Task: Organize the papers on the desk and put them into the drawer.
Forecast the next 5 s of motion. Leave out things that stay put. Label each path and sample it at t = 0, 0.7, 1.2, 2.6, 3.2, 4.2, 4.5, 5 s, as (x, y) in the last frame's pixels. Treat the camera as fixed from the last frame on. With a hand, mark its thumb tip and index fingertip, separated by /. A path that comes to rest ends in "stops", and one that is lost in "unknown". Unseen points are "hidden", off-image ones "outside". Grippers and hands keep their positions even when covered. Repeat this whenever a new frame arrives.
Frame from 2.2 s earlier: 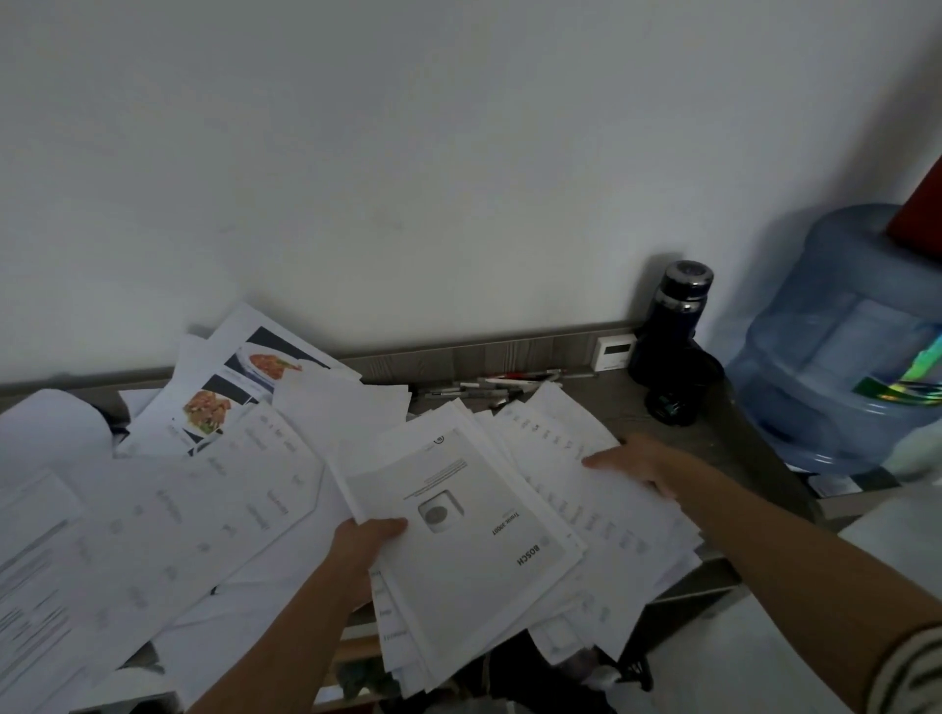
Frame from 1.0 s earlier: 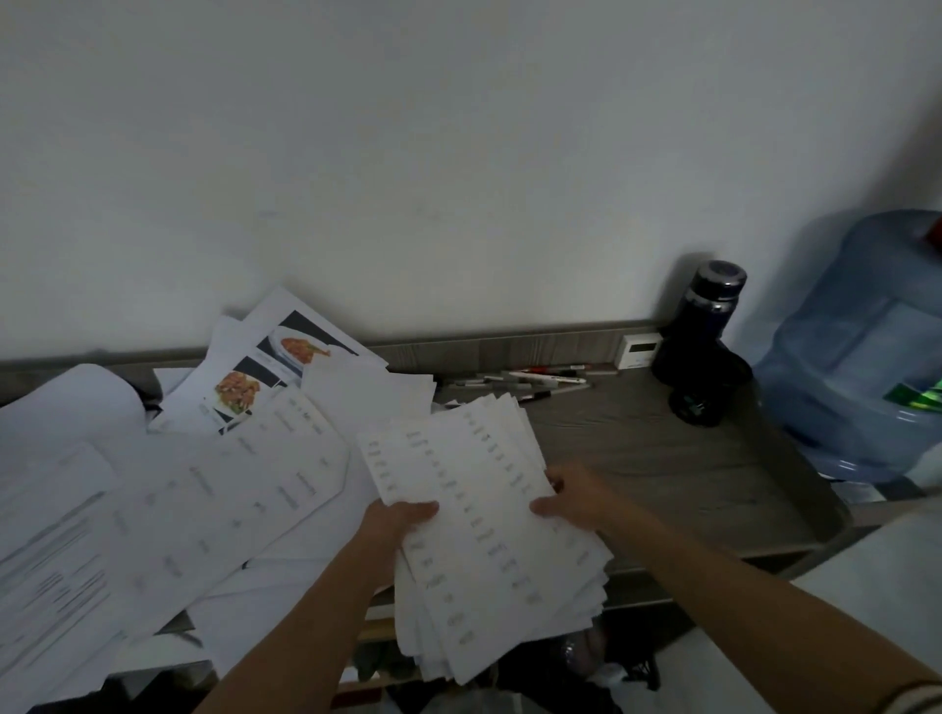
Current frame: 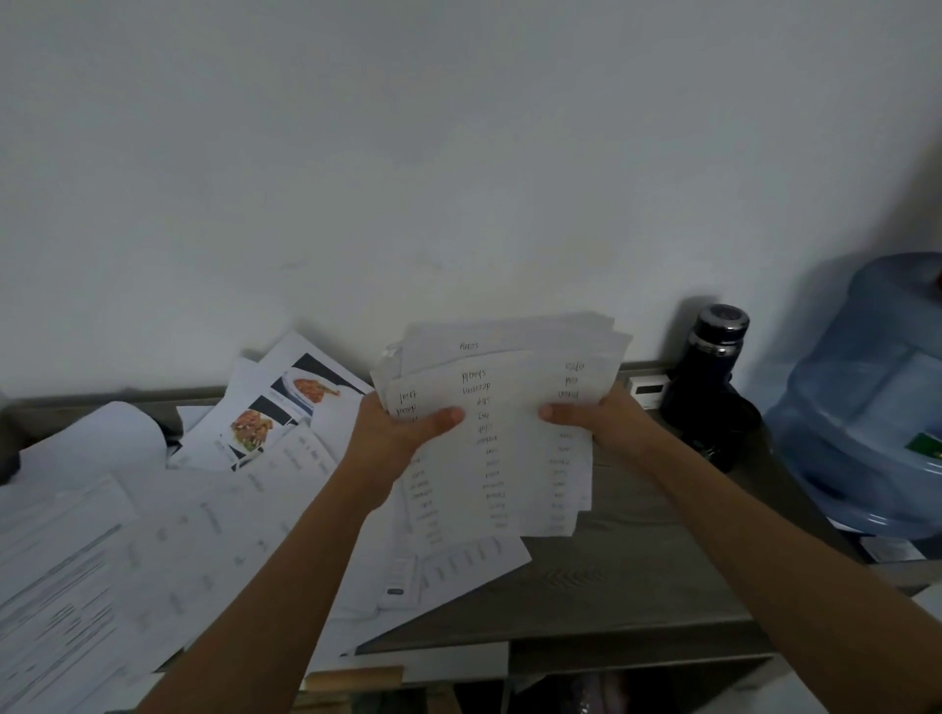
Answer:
paper stack with three-column word list: (493, 434) (508, 454) (632, 507) (585, 475) stops
paper stack with two-column handwritten phrases: (213, 537) (213, 537) (213, 537) (263, 517) (345, 514) (348, 540) (320, 467) (277, 449)
left hand: (458, 419)/(449, 392) (486, 510)/(477, 484) (563, 511)/(565, 507) (220, 535)/(198, 516) (235, 513)/(244, 496) (290, 496)/(289, 493) (273, 476)/(277, 449) (231, 469)/(236, 449)
right hand: (543, 417)/(537, 392) (546, 500)/(540, 470) (657, 514)/(652, 497) (358, 477)/(377, 465) (394, 460)/(408, 443) (378, 486)/(388, 484) (366, 432)/(364, 421) (301, 459)/(306, 439)

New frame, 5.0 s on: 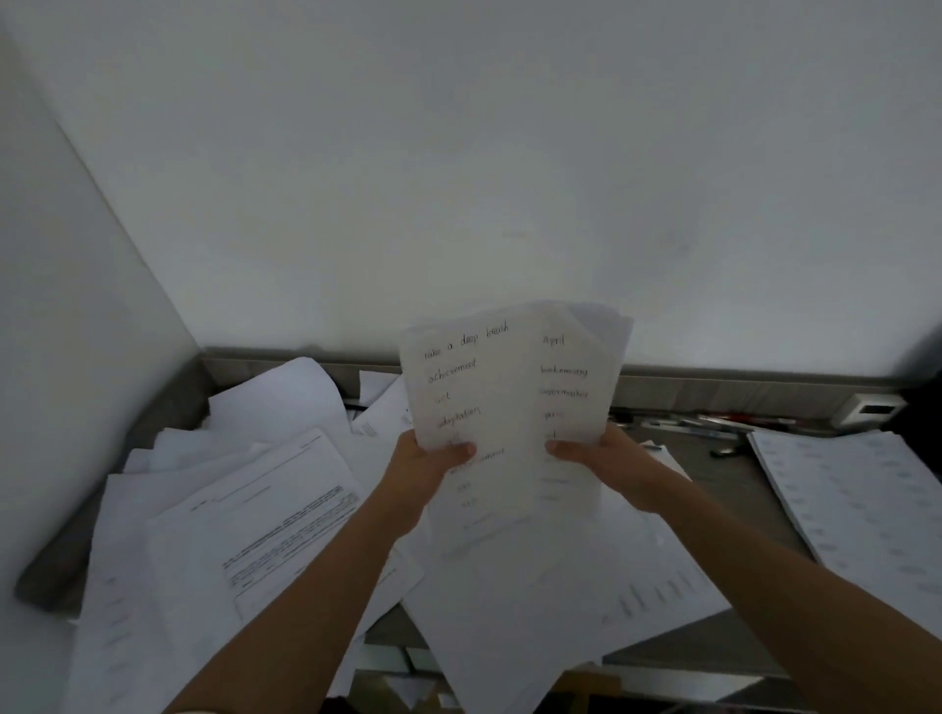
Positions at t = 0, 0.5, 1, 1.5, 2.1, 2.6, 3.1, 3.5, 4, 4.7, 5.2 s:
paper stack with two-column handwritten phrases: (508, 434) (356, 503) (283, 566) (397, 459) (349, 533) (294, 520) (291, 471) (303, 474) (348, 457) (706, 498) outside
printed form sheet: (265, 545) (243, 572) (208, 652) hidden hidden hidden hidden hidden hidden hidden hidden
left hand: (477, 452)/(470, 429) (233, 551)/(210, 551) (230, 592)/(203, 581) (252, 566)/(228, 551) (267, 562)/(274, 558) (261, 548)/(265, 520) (257, 501)/(237, 464) (273, 500)/(255, 474) (315, 503)/(299, 469) (634, 469)/(624, 445) (852, 576)/(840, 551)
right hand: (545, 450)/(542, 427) (409, 477)/(411, 465) (320, 527)/(329, 521) (448, 445)/(443, 435) (398, 499)/(402, 498) (367, 511)/(367, 487) (375, 459)/(366, 429) (366, 468)/(362, 434) (404, 476)/(398, 441) (741, 468)/(731, 456) outside

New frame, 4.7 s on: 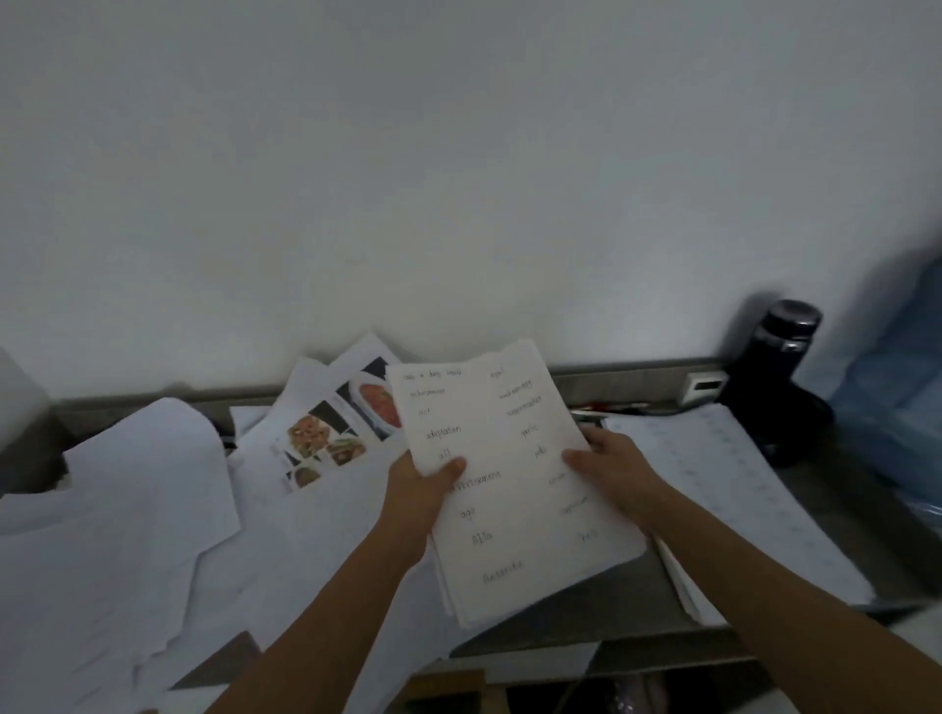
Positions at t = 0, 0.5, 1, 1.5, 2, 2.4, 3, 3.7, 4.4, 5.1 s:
paper stack with two-column handwritten phrases: (508, 478) (733, 504) (723, 504) stops
paper stack with short handwritten word list: (81, 604) (81, 604) (81, 604) (81, 604) (89, 621) (174, 601) (172, 618) (148, 562) (212, 466) (454, 520)
left hand: (464, 461)/(458, 441) (674, 532)/(668, 512) (637, 517)/(628, 500) (357, 551)/(353, 535) (37, 645)/outside (85, 601)/(58, 588) (19, 610)/outside (1, 587)/outside (28, 489)/(31, 484) (332, 508)/(331, 479)
right hand: (566, 448)/(559, 439) (792, 496)/(786, 484) (741, 484)/(736, 461) (502, 497)/(493, 477) (231, 522)/(251, 498) (203, 513)/(206, 518) (221, 577)/(236, 566) (110, 526)/(125, 510) (144, 427)/(163, 418) (460, 518)/(478, 519)

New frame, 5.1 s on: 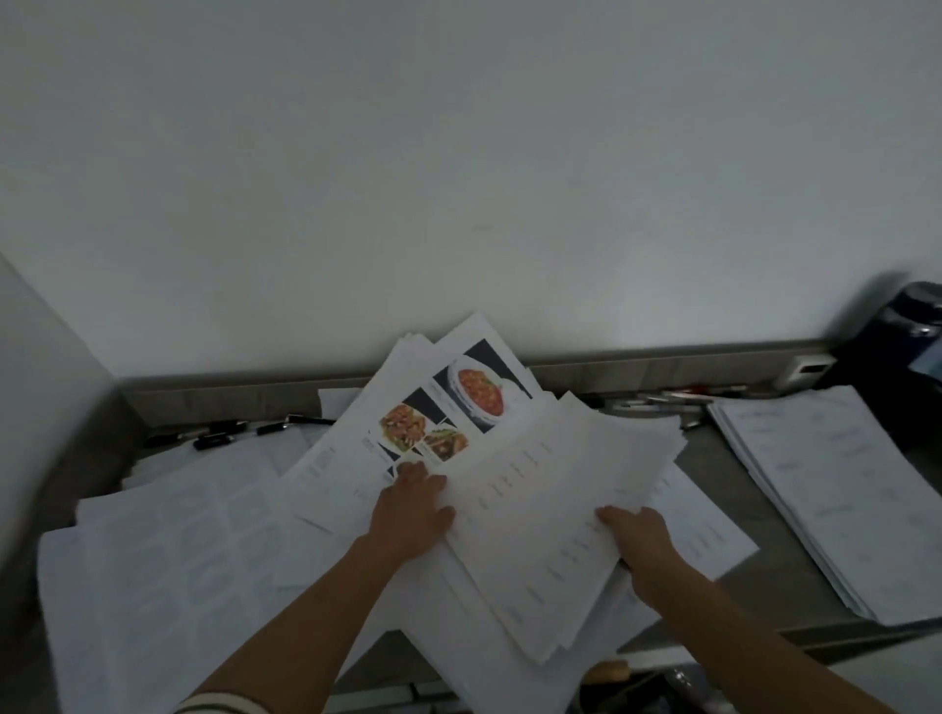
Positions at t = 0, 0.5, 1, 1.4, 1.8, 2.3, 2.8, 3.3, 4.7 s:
paper stack with short handwritten word list: (552, 508) (519, 493) (511, 491) (529, 527) (485, 540) (578, 579) (582, 570) (484, 478) (505, 542)
sheet with food photos: (427, 420) (449, 412) (463, 416) (438, 473) hidden hidden hidden hidden hidden
left hand: (452, 501)/(440, 468) (405, 471)/(383, 451) (411, 501)/(413, 492) (397, 475)/(392, 492) (426, 502)/(416, 493) (485, 503)/(461, 484) (527, 548)/(516, 527) (412, 470)/(418, 449) (443, 536)/(453, 515)
right hand: (599, 512)/(607, 511) (590, 495)/(614, 482) (554, 471)/(572, 471) (571, 489)/(571, 484) (520, 486)/(519, 475) (642, 533)/(643, 533) (631, 516)/(631, 517) (635, 503)/(649, 497) (598, 435)/(585, 435)

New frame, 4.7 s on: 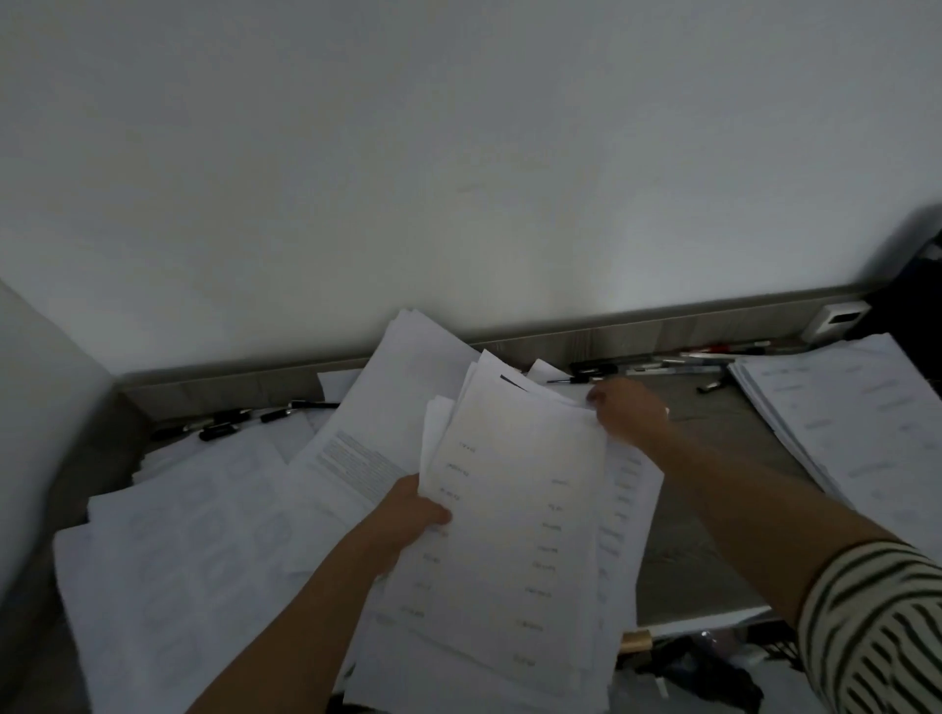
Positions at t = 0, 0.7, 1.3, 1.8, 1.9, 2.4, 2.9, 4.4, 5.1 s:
paper stack with short handwritten word list: (508, 523) (509, 521) (561, 522) (520, 309) (502, 376) (512, 422) (513, 381) (628, 417) (840, 458)
left hand: (449, 516)/(458, 494) (466, 504)/(474, 485) (551, 522)/(547, 500) (498, 373)/(490, 338) (479, 400)/(462, 356) (465, 389)/(448, 352) (471, 425)/(457, 393) (626, 464)/(610, 433) (854, 437)/(836, 424)
right hand: (607, 402)/(594, 402) (693, 379)/(696, 375) (648, 473)/(644, 465) (639, 348)/(610, 320) (612, 382)/(585, 346) (598, 379)/(573, 340) (604, 338)/(594, 313) (721, 412)/(692, 390) outside/(933, 395)

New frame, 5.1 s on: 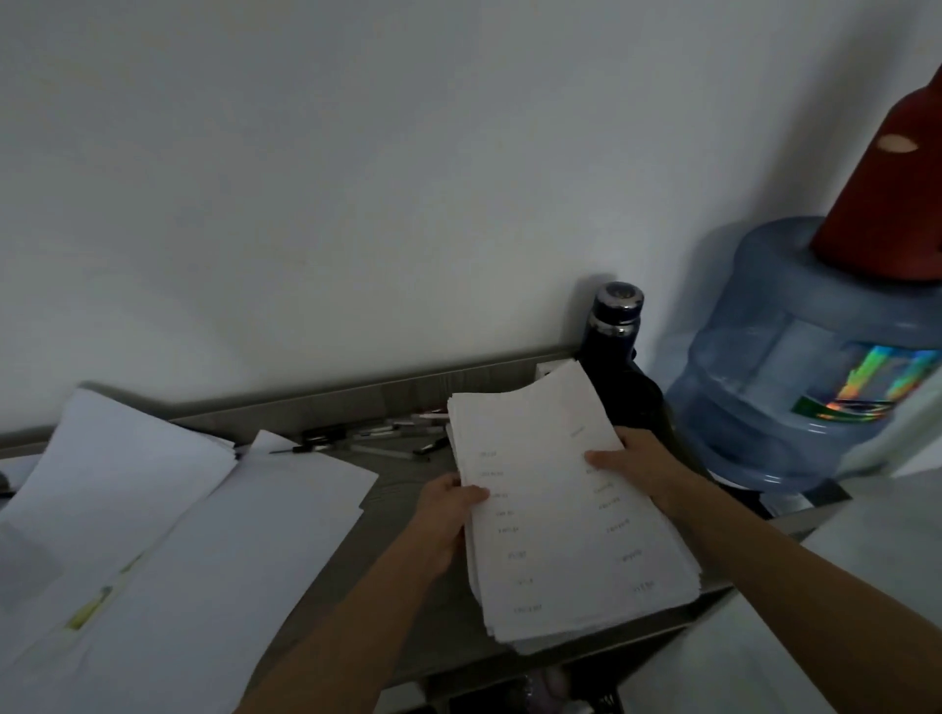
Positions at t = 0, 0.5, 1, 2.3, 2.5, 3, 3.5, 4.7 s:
paper stack with short handwritten word list: (567, 508) (557, 519) (544, 460) (544, 460) (544, 460) (544, 460) (544, 460) hidden
paper stack with printed paragraph: (96, 493) (96, 493) (96, 493) (66, 458) (87, 524) (92, 577) (175, 573) (6, 675)
left hand: (487, 499)/(487, 484) (491, 511)/(494, 518) (270, 524)/(268, 509) outside outside outside outside outside
right hand: (584, 459)/(584, 449) (602, 464)/(606, 459) (402, 466)/(404, 454) outside outside (30, 504)/(49, 495) (169, 523)/(178, 515) (12, 599)/(34, 582)

